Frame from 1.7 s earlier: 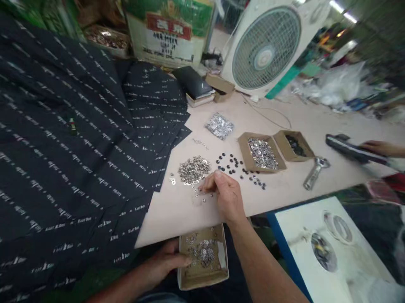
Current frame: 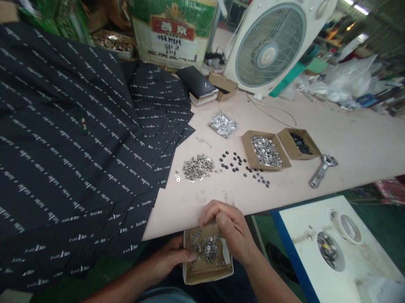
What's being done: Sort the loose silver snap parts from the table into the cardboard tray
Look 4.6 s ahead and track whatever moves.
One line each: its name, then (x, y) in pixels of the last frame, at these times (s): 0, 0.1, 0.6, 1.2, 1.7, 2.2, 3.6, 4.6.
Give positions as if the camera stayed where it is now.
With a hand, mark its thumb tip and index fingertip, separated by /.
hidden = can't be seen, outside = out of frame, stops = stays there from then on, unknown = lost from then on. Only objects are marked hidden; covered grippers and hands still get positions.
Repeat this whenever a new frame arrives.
pile of loose silver snap parts: (198, 167) (198, 167) (200, 163) (202, 175) stops
right hand: (217, 213)/(205, 226) (225, 217)/(209, 234) (174, 178)/(172, 179) (214, 208)/(208, 194) (209, 218)/(203, 203) (222, 209)/(220, 201) (225, 199)/(224, 196) (222, 198)/(222, 196)

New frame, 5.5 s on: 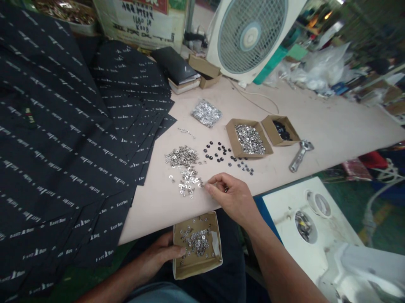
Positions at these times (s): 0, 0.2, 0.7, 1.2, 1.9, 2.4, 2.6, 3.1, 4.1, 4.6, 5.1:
right hand: (208, 185)/(210, 187) (207, 188)/(206, 189) (219, 175)/(213, 179) (205, 187)/(203, 183) (208, 185)/(205, 187) (214, 186)/(208, 183) (207, 192)/(205, 189) (206, 193)/(204, 195) (206, 178)/(207, 182) (251, 133)/(249, 132) (205, 182)/(200, 178)

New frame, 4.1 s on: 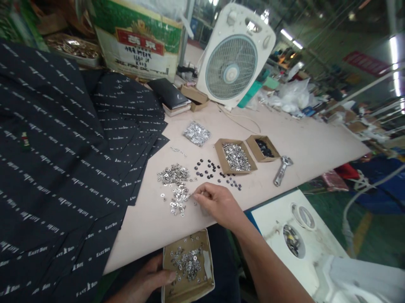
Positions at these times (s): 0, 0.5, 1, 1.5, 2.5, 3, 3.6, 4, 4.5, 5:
right hand: (196, 195)/(196, 199) (235, 153)/(234, 151) (195, 199)/(190, 195) (191, 197)/(189, 200) (187, 209)/(182, 207) (204, 202)/(201, 200) (180, 213)/(178, 214) (200, 208)/(200, 204) (177, 213)/(175, 214) (188, 206)/(187, 206)

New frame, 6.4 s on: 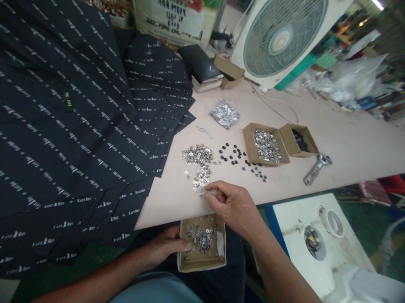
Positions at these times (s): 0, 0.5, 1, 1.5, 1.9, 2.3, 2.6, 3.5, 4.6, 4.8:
right hand: (209, 196)/(204, 193) (209, 186)/(210, 190) (198, 183)/(196, 179) (207, 177)/(207, 180) (207, 184)/(206, 183) (199, 187)/(198, 188) (220, 177)/(219, 175) (206, 186)/(203, 184) (199, 184)/(195, 183) (198, 184)/(196, 185)

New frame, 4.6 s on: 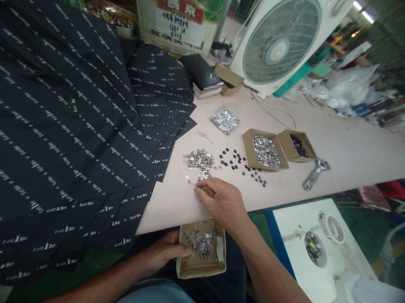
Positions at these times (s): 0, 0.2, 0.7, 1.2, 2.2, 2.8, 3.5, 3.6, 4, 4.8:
shallow cardboard tray with white rim: (201, 248) (201, 249) (201, 249) (203, 248) (203, 250) (202, 248) (206, 255) (211, 264) outside (230, 285)
left hand: (191, 253)/(203, 237) (191, 253)/(203, 237) (191, 252)/(203, 235) (191, 252)/(201, 237) (192, 254)/(203, 236) (191, 252)/(202, 235) (196, 261)/(208, 244) (203, 273)/(217, 256) outside outside
right hand: (200, 189)/(196, 188) (199, 188)/(197, 190) (191, 182)/(190, 184) (232, 180)/(229, 179) (202, 189)/(199, 184) (213, 195)/(210, 193) (209, 193)/(204, 191) (213, 191)/(208, 190) (223, 199)/(218, 198) (212, 196)/(209, 193)

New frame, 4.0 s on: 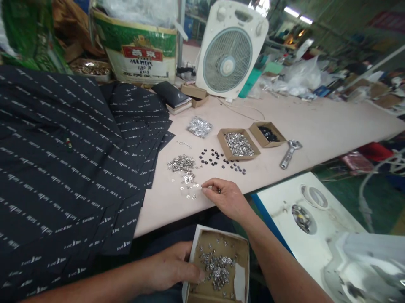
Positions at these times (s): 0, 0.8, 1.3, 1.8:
shallow cardboard tray with white rim: (218, 268) (216, 255) stops
left hand: (209, 282)/(223, 271) (206, 272)/(225, 270) (209, 272)/(225, 264) (209, 277)/(226, 263)
right hand: (204, 190)/(201, 191) (196, 190)/(195, 189) (192, 186)/(189, 185) (195, 187)/(191, 185)

